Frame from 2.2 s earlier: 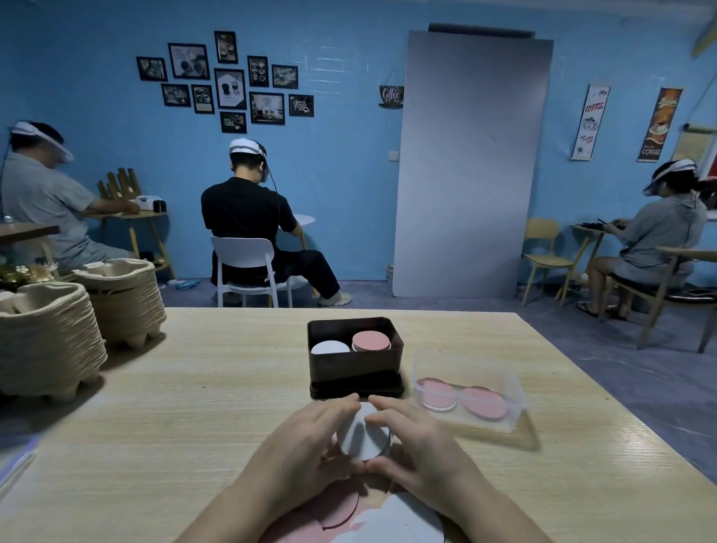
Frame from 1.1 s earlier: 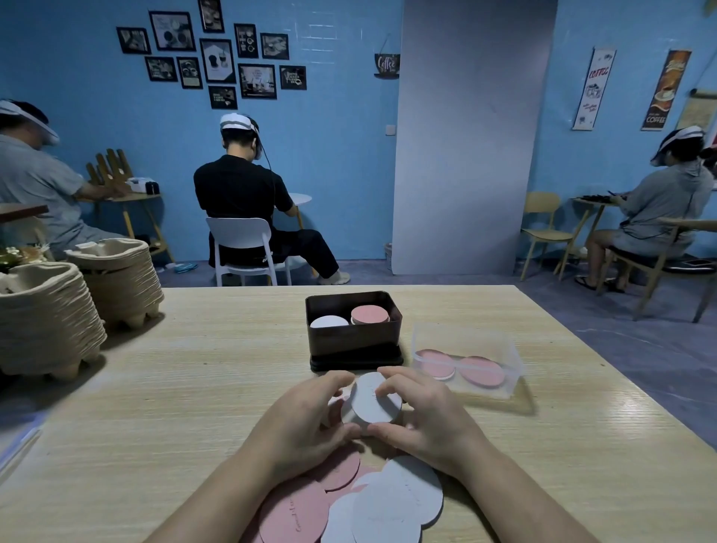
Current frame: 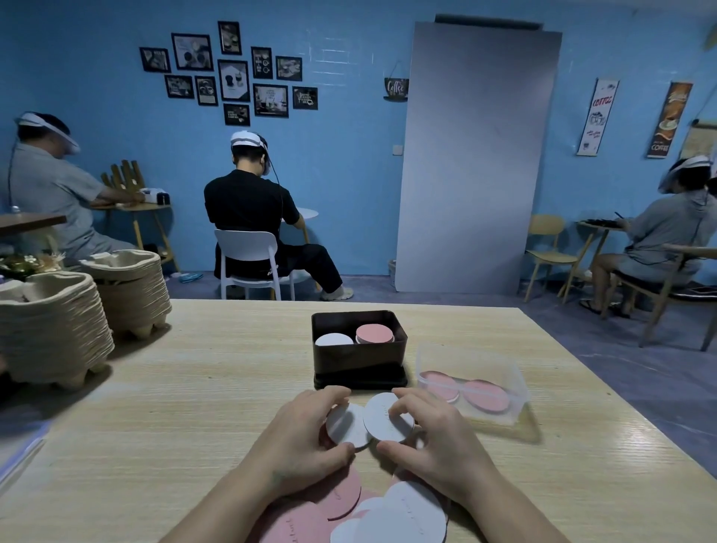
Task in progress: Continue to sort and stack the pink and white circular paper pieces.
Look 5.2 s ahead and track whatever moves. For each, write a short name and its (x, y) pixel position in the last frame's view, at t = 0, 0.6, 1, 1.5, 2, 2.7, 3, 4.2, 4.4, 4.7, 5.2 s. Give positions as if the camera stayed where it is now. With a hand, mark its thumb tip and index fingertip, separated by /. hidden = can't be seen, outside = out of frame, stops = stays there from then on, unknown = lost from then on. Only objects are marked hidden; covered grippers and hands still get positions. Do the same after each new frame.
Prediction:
stack of paper circles, white on top: (389, 418) (374, 422) (375, 416) (383, 416) (387, 415) (375, 418) (377, 416) (384, 417) (386, 417) (388, 416) (376, 419)
white paper circle: (348, 425) (364, 422) hidden hidden hidden hidden hidden hidden hidden hidden hidden
pink paper circle: hidden hidden (342, 423) (342, 423) (337, 415) (369, 418) hidden hidden hidden hidden hidden
white paper circle: hidden hidden hidden hidden hidden (339, 430) (339, 430) (341, 428) (341, 425) (339, 401) (368, 421)
left hand: (351, 446)/(352, 396) (364, 448)/(364, 409) (350, 437)/(357, 402) (355, 442)/(352, 401) (344, 434)/(337, 394) (363, 449)/(359, 410) (349, 436)/(357, 404) (354, 443)/(343, 397) (352, 437)/(339, 398) (346, 424)/(334, 383) (363, 449)/(360, 414)
right hand: (382, 449)/(397, 425) (372, 456)/(373, 420) (374, 452)/(384, 425) (378, 449)/(389, 424) (381, 448)/(393, 422) (375, 450)/(380, 422) (375, 451)/(387, 424) (380, 453)/(387, 420) (379, 452)/(388, 419) (378, 450)/(389, 419) (378, 449)/(389, 427)

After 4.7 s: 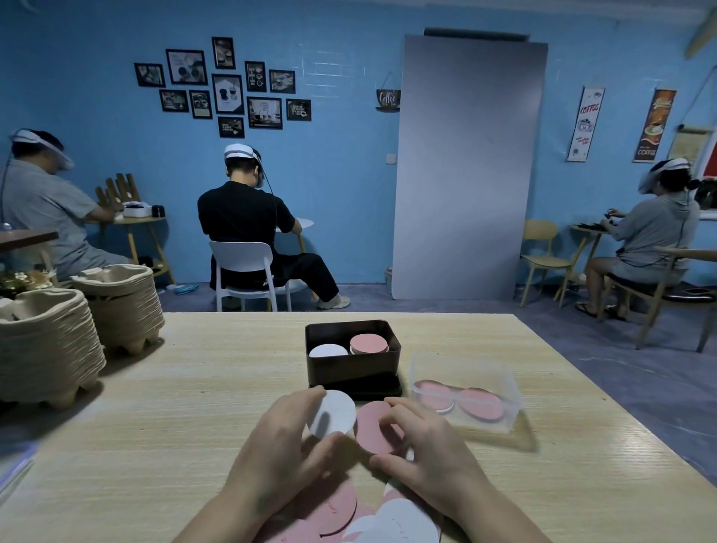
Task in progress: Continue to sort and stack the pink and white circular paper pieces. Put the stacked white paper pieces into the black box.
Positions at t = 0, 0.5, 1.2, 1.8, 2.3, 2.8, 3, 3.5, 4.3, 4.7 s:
stack of paper circles, white on top: (381, 428) (368, 432) (369, 433) (366, 437) (374, 407) (341, 319) (327, 329) (323, 342) (326, 356) (326, 356)
white paper circle: (332, 414) (360, 433) hidden hidden hidden hidden hidden hidden hidden hidden
left hand: (339, 437)/(327, 395) (357, 462)/(354, 427) (353, 459)/(354, 432) (346, 464)/(351, 437) (339, 414)/(340, 392) (309, 363)/(315, 349) (308, 366)/(313, 353) (306, 370)/(314, 352) (309, 450)/(316, 438) outside
right hand: (372, 462)/(383, 430) (372, 462)/(382, 439) (365, 467)/(377, 436) (363, 470)/(375, 439) (371, 436)/(387, 412) (336, 336)/(352, 323) (324, 344)/(338, 331) (317, 354)/(329, 335) (367, 450)/(370, 449) outside

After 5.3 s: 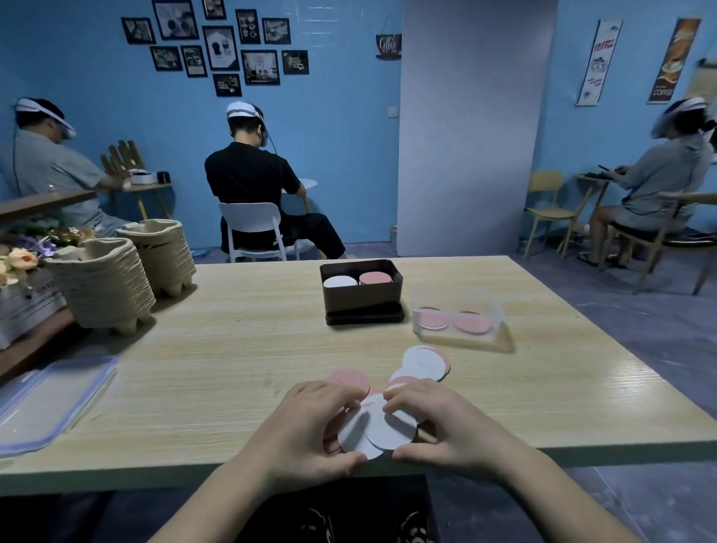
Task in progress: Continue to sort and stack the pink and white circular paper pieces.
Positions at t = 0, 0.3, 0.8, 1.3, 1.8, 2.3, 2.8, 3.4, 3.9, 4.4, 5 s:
stack of paper circles, pink on top: (391, 423) (401, 398) (391, 395) (389, 389) (388, 390) (386, 388) (386, 385) (357, 386) (364, 383) (367, 380) (364, 378)
white paper circle: (357, 433) (349, 406) (371, 395) hidden hidden hidden hidden hidden hidden hidden hidden
pink paper circle: (333, 427) (333, 427) (333, 427) (333, 427) (333, 427) (333, 427) (333, 427) (333, 427) (314, 396) (328, 376) (361, 372)
left hand: (365, 458)/(367, 398) (351, 427)/(344, 370) (376, 414)/(364, 355) (377, 405)/(373, 368) (366, 408)/(373, 383) (363, 402)/(374, 381) (364, 397)/(366, 379) (317, 421)/(321, 383) (315, 419)/(318, 376) (328, 411)/(325, 380) (348, 400)/(352, 363)
right hand: (392, 454)/(387, 413) (398, 429)/(398, 390) (384, 420)/(384, 374) (393, 420)/(394, 380) (389, 423)/(390, 385) (387, 419)/(391, 391) (390, 416)/(393, 393) (357, 413)/(367, 392) (363, 410)/(371, 389) (363, 408)/(365, 376) (366, 405)/(363, 370)

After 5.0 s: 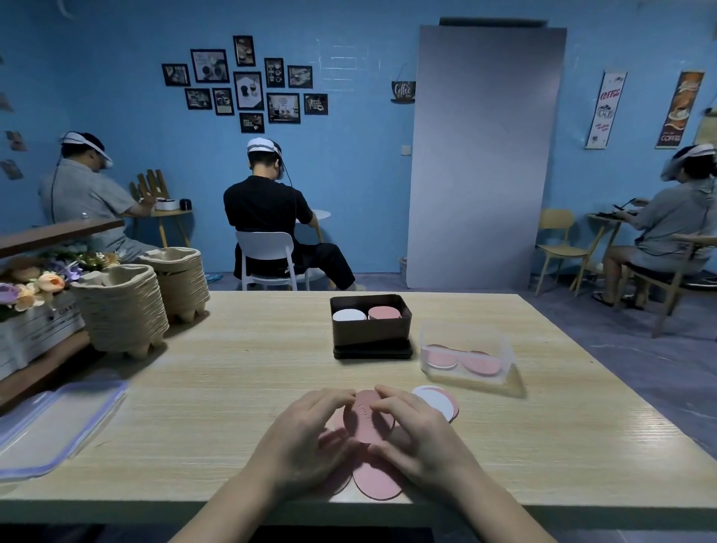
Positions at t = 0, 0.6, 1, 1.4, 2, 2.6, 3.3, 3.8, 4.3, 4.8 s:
pink paper circle: hidden (319, 452) (315, 437) (343, 421) (369, 411) hidden hidden hidden hidden hidden
white paper circle: hidden hidden hidden (313, 432) hidden hidden hidden (305, 452) (318, 417) (369, 416)
left hand: (352, 441)/(358, 401) (316, 464)/(318, 416) (318, 461)/(316, 411) (345, 448)/(343, 398) (352, 439)/(352, 410) (351, 434)/(346, 416) (348, 435)/(347, 401) (298, 474)/(305, 419) (318, 442)/(314, 400) (365, 441)/(364, 403)
right hand: (370, 447)/(369, 409) (368, 448)/(372, 407) (368, 448)/(370, 408) (366, 450)/(366, 407) (377, 442)/(378, 417) (369, 451)/(373, 418) (368, 448)/(379, 427) (365, 453)/(379, 429) (367, 448)/(379, 424) (370, 445)/(373, 414)

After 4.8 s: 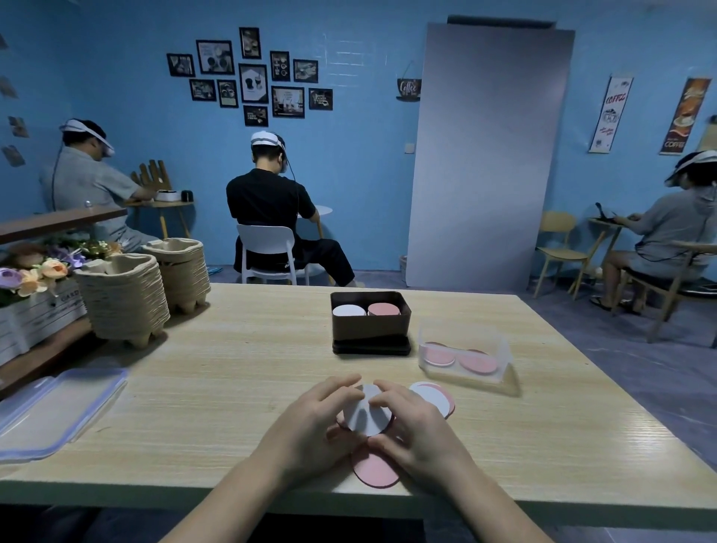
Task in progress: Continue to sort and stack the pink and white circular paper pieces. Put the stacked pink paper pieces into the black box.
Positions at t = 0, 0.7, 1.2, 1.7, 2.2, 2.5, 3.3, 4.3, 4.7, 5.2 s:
stack of paper circles, pink on top: (371, 410) (370, 408) (387, 396) (393, 400) (394, 400) (395, 401) (392, 399) (389, 315) (360, 293) (345, 300)
pink paper circle: (345, 415) (345, 415) (345, 415) (357, 413) (354, 389) (377, 398) (396, 397) hidden hidden hidden
left hand: (362, 434)/(363, 396) (350, 428)/(354, 404) (358, 420)/(357, 381) (357, 428)/(357, 383) (352, 414)/(348, 379) (372, 412)/(371, 385) (377, 421)/(375, 391) (337, 327)/(339, 308) stops
right hand: (367, 438)/(371, 408) (367, 440)/(378, 413) (379, 425)/(399, 403) (386, 427)/(405, 407) (386, 429)/(403, 407) (379, 430)/(394, 401) (392, 427)/(402, 405) (385, 332)/(396, 321) (357, 304)/(367, 294) (339, 310)/(352, 299)

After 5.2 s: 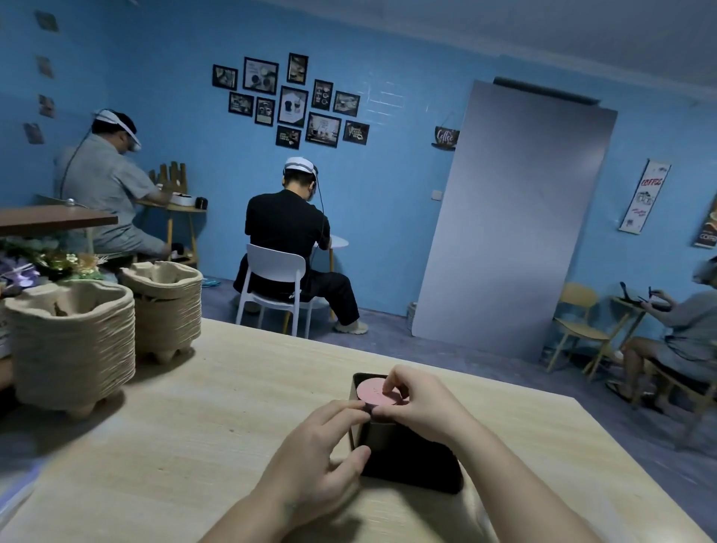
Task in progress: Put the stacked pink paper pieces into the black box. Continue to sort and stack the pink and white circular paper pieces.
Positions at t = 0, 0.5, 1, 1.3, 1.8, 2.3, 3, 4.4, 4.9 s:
left hand: (366, 450)/(376, 421) (366, 452)/(377, 420) (385, 487)/(389, 474) outside outside outside outside outside outside
right hand: (373, 412)/(389, 394) (379, 410)/(395, 395) (437, 463)/(443, 453) outside outside outside outside outside outside

